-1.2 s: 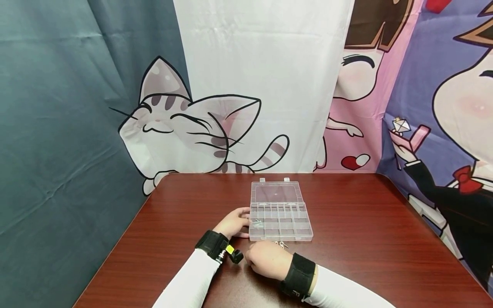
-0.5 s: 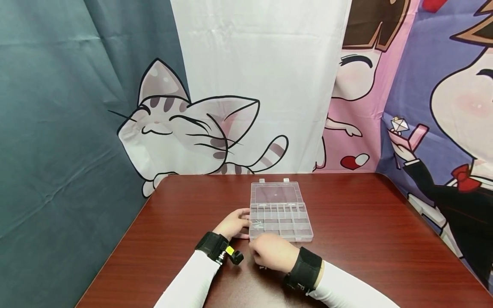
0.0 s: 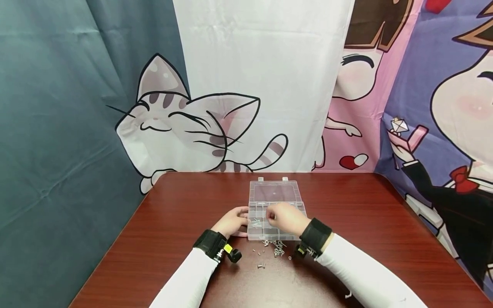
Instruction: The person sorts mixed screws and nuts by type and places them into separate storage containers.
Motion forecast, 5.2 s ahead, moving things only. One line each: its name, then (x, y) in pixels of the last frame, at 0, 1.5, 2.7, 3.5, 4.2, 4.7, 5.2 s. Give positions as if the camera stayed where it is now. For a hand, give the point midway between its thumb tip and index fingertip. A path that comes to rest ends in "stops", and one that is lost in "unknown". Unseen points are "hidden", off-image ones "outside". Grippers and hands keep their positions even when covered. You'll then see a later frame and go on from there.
right hand: (262, 221) (264, 220) (253, 267) (257, 246) (267, 218) stops

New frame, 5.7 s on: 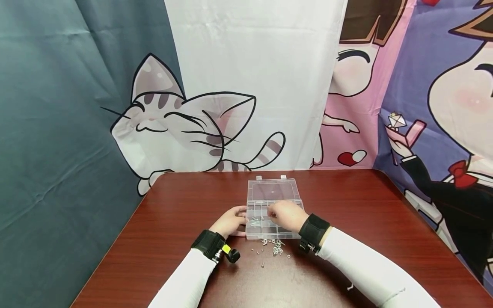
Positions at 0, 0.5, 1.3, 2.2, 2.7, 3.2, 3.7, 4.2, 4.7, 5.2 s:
small silver screw: (269, 241) (269, 241) (269, 241) hidden hidden (266, 217) hidden hidden hidden hidden
right hand: (265, 218) (269, 232) (268, 255) (268, 254) (266, 250) (264, 220) (264, 217) (264, 217) (265, 220) (266, 243)

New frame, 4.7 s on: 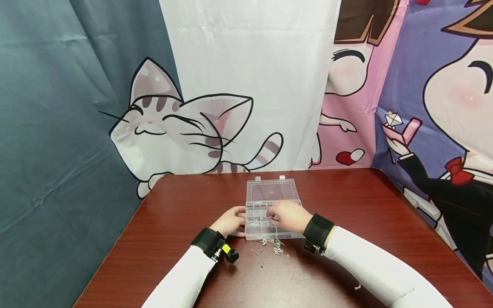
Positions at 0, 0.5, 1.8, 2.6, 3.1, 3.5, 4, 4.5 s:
small silver screw: (262, 241) (262, 241) hidden (261, 229) hidden hidden hidden hidden
right hand: (264, 220) (265, 243) (262, 249) (259, 234) (261, 215) (264, 217) stops

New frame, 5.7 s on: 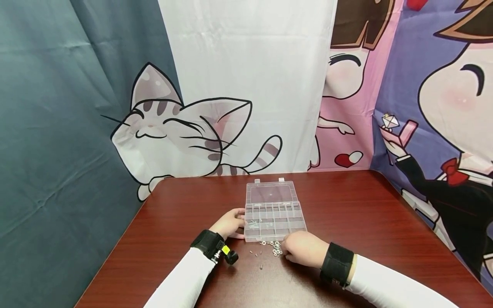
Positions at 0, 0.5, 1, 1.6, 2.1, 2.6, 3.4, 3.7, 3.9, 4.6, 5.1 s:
right hand: (283, 257) (283, 256) (279, 251) (250, 229) (248, 232) (247, 233) (254, 230) (265, 237) (271, 242) (270, 254) (270, 255)

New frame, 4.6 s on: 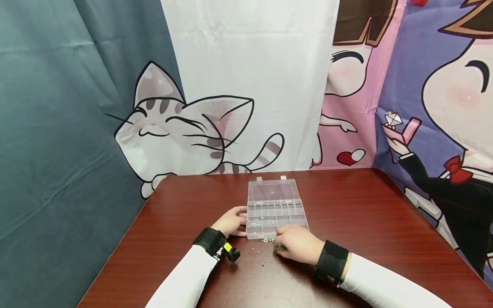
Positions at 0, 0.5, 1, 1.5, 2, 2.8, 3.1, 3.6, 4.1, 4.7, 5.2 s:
right hand: (271, 251) (272, 252) (272, 249) (270, 247) (257, 230) (251, 230) (250, 230) (249, 229) (260, 231) (277, 244) (279, 250)

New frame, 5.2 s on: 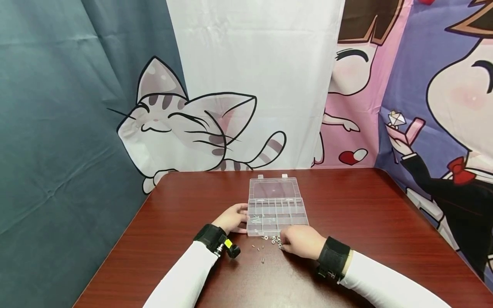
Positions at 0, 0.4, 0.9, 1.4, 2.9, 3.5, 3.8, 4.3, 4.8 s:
long silver screw: hidden hidden hidden (283, 233) (254, 225) hidden hidden hidden hidden
right hand: (279, 247) (280, 246) (282, 248) (278, 236) (250, 227) (249, 227) (253, 224) (271, 228) (279, 234)

